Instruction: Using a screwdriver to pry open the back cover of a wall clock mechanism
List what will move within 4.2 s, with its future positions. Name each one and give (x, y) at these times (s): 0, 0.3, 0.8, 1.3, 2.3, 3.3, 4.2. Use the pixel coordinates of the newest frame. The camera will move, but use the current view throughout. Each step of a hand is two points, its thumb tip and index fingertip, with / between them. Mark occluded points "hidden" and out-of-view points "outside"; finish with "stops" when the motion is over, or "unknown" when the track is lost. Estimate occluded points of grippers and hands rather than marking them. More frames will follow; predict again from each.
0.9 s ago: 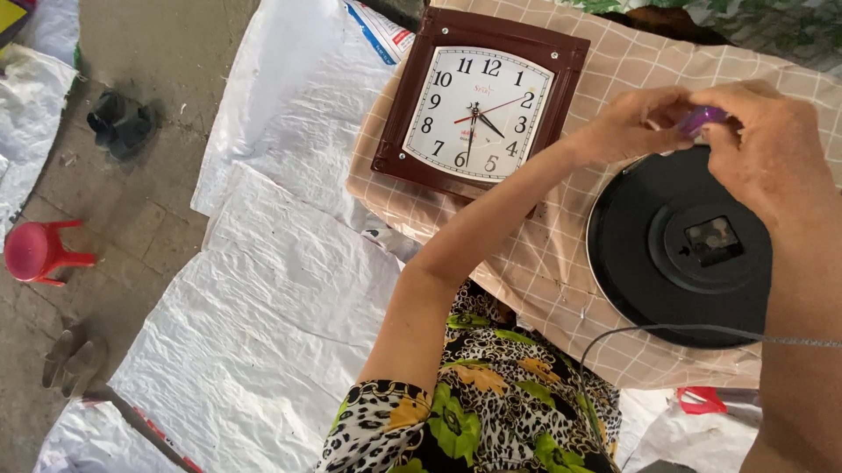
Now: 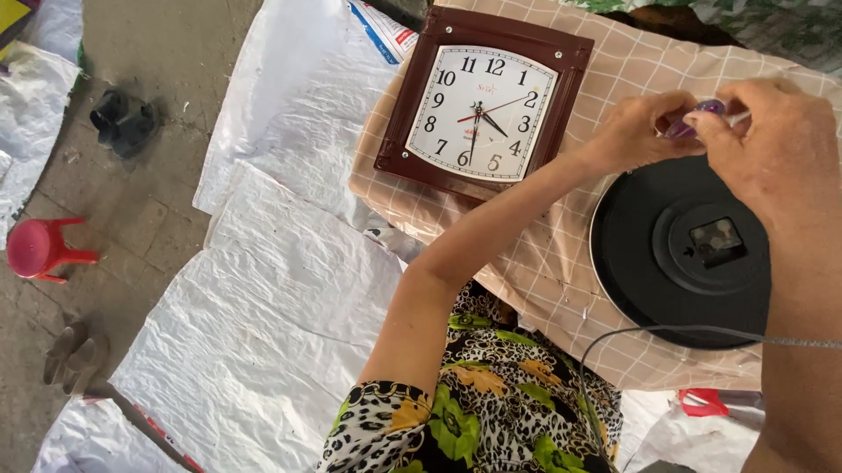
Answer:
purple-handled screwdriver: (692, 121) (697, 119) (703, 123) (707, 123) (700, 125) (672, 122) (690, 117)
left hand: (700, 151)/(699, 124) (691, 142)/(707, 118) (705, 155)/(702, 131) (690, 152)/(701, 123) (690, 152)/(703, 130) (674, 152)/(677, 137) (683, 147)/(686, 115)
right hand: (700, 117)/(724, 91) (723, 130)/(704, 91) (710, 125)/(716, 109) (704, 130)/(722, 82) (702, 139)/(707, 89) (694, 132)/(697, 110) (688, 120)/(709, 99)

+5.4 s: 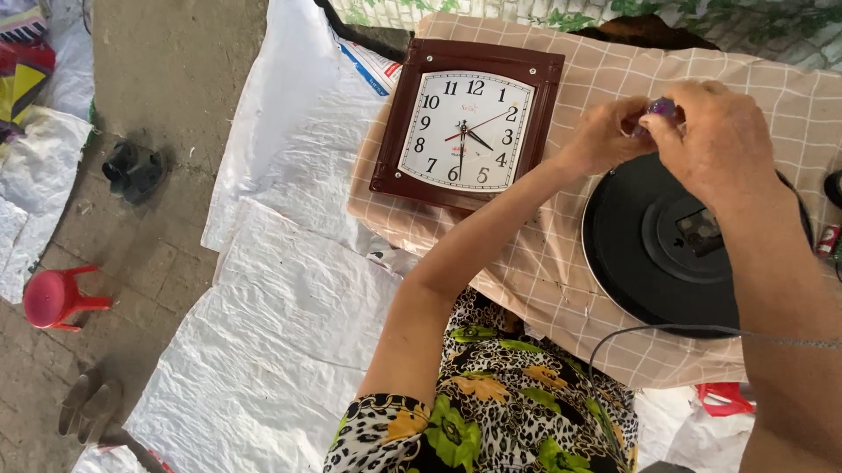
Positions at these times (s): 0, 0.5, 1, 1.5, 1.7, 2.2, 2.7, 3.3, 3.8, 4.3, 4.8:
purple-handled screwdriver: (651, 116) (653, 116) (651, 125) (682, 142) (692, 159) (728, 201) (806, 256) outside (828, 303) (807, 313) (764, 322)
left hand: (657, 142)/(656, 124) (655, 144)/(655, 125) (653, 152)/(660, 128) (611, 163)/(624, 160) (610, 168)/(610, 170) (606, 175)/(616, 173) (622, 175)/(628, 166) (631, 189)/(621, 149) (667, 183)/(667, 156) (732, 277)/(754, 263) (729, 317)/(744, 306)
right hand: (653, 119)/(667, 101) (648, 125)/(658, 89) (656, 140)/(652, 96) (708, 143)/(713, 112) (722, 165)/(727, 129) (770, 219)/(789, 188) outside outside outside outside (808, 338)/(779, 328)

